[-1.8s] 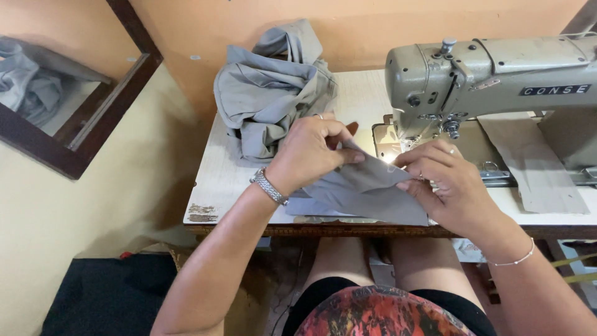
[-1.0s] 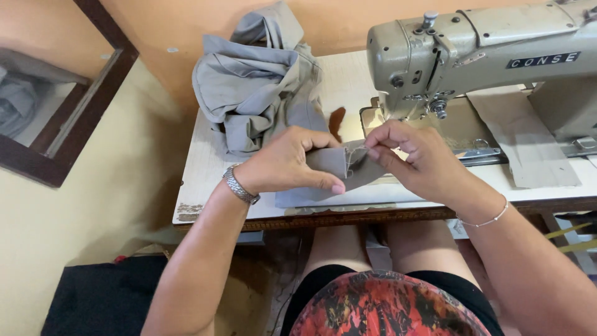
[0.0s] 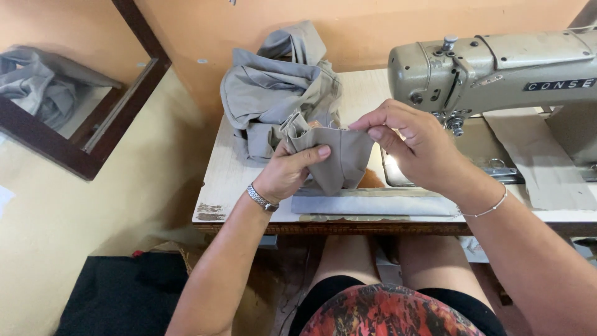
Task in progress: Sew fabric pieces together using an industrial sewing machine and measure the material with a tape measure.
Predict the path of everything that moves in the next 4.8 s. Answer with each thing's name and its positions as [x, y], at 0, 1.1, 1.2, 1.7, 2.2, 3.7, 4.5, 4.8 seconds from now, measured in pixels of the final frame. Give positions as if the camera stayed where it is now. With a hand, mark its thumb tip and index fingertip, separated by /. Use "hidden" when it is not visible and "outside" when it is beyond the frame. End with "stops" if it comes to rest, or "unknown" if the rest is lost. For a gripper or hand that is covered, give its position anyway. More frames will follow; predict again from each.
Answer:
left hand: [327, 150]/[329, 138] [356, 171]/[345, 182] [356, 181]/[345, 195] [359, 200]/[351, 209] [360, 146]/[352, 140] [346, 177]/[358, 143] [320, 156]/[347, 178] [320, 160]/[333, 193]
right hand: [371, 125]/[356, 124] [373, 172]/[381, 174] [383, 181]/[390, 191] [395, 199]/[401, 204] [395, 172]/[401, 174] [365, 219]/[367, 181] [380, 176]/[377, 174] [379, 189]/[384, 183]

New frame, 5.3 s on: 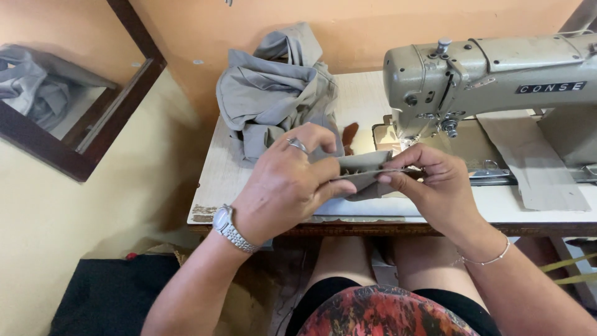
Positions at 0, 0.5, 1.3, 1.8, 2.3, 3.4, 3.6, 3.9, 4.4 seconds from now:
grey long-sleeved garment: [285, 110] [287, 114] [282, 114] [283, 112] [284, 111] [288, 105] [289, 103] [295, 99] [302, 99]
left hand: [359, 193]/[337, 176] [351, 179]/[339, 167] [371, 170]/[369, 170] [373, 168]/[371, 170] [380, 174]/[373, 172] [372, 175]/[369, 169] [369, 189]/[373, 191] [361, 202]/[384, 156] [324, 125]/[327, 139]
right hand: [379, 178]/[386, 173] [383, 178]/[380, 172] [381, 164]/[379, 164] [387, 167]/[384, 169] [409, 169]/[407, 147] [384, 190]/[409, 185] [394, 187]/[393, 193] [368, 200]/[375, 199] [378, 205]/[375, 191]

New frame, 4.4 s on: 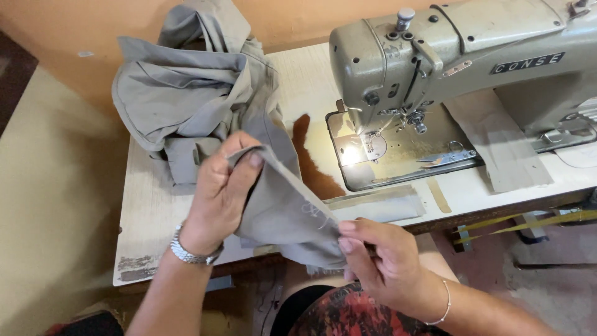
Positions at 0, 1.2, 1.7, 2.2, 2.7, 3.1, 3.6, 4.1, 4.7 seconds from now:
left hand: [263, 153]/[270, 169] [355, 178]/[341, 161] [343, 172]/[341, 179] [347, 175]/[331, 171] [349, 175]/[341, 168] [350, 169]/[339, 163] [353, 170]/[353, 171] [350, 179]/[351, 182] [368, 194]/[355, 174]
right hand: [348, 242]/[343, 230] [373, 191]/[372, 180] [371, 171]/[362, 159] [370, 168]/[364, 159] [366, 165]/[365, 157] [367, 166]/[368, 159] [373, 164]/[368, 162] [397, 163]/[370, 165] [391, 158]/[373, 155]

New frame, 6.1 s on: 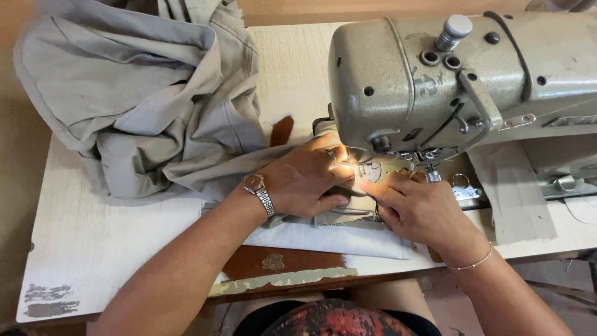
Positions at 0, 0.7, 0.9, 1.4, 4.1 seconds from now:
left hand: [348, 202]/[345, 177] [350, 173]/[342, 179] [345, 168]/[340, 178] [344, 167]/[340, 179] [281, 141]/[284, 148]
right hand: [382, 200]/[367, 190] [381, 199]/[366, 191] [380, 200]/[364, 190] [382, 200]/[365, 190] outside/[590, 119]

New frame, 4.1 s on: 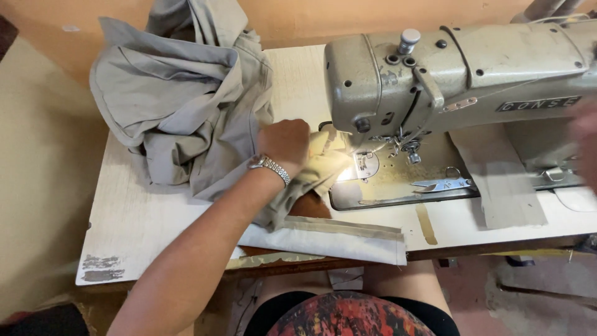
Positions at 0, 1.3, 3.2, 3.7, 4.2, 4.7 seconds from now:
grey long-sleeved garment: [205, 117] [195, 139] [199, 146] [190, 183] [193, 163] [184, 183]
folded cuff strip with white interfacing: [322, 241] hidden hidden [422, 327] [366, 293] [297, 286]
metal thread snips: [442, 185] [327, 216] [442, 194] stops
left hand: [294, 142]/[296, 148] [293, 218]/[279, 209] [339, 213]/[354, 194] [359, 242]/[376, 245] [256, 221]/[271, 229] [214, 210]/[224, 216]
right hand: [579, 126]/[562, 112] [337, 205]/[333, 190] unknown

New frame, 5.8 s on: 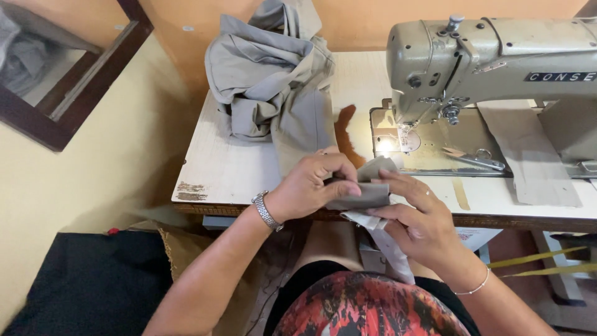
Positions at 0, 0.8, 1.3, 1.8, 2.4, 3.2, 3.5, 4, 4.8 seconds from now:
grey long-sleeved garment: [280, 98] [282, 98] [293, 109] [287, 109] [282, 106] [281, 101] [280, 108] [291, 154] [289, 158]
folded cuff strip with white interfacing: [387, 245] [402, 237] [439, 281] [399, 252] [449, 231] [485, 163] stops
left hand: [361, 193]/[358, 184] [330, 158]/[327, 157] [359, 182]/[345, 160] [349, 233]/[350, 223] [353, 214]/[357, 210] [351, 168]/[355, 162] [358, 206]/[358, 207] [273, 248]/[274, 244] [283, 268]/[293, 258]
right hand: [379, 212]/[375, 210] [403, 207]/[401, 208] [415, 240]/[403, 233] [376, 226]/[376, 221] [447, 166]/[439, 154] [446, 185]/[437, 189] [395, 227]/[405, 199] [320, 283]/[314, 275] [326, 284]/[310, 274]

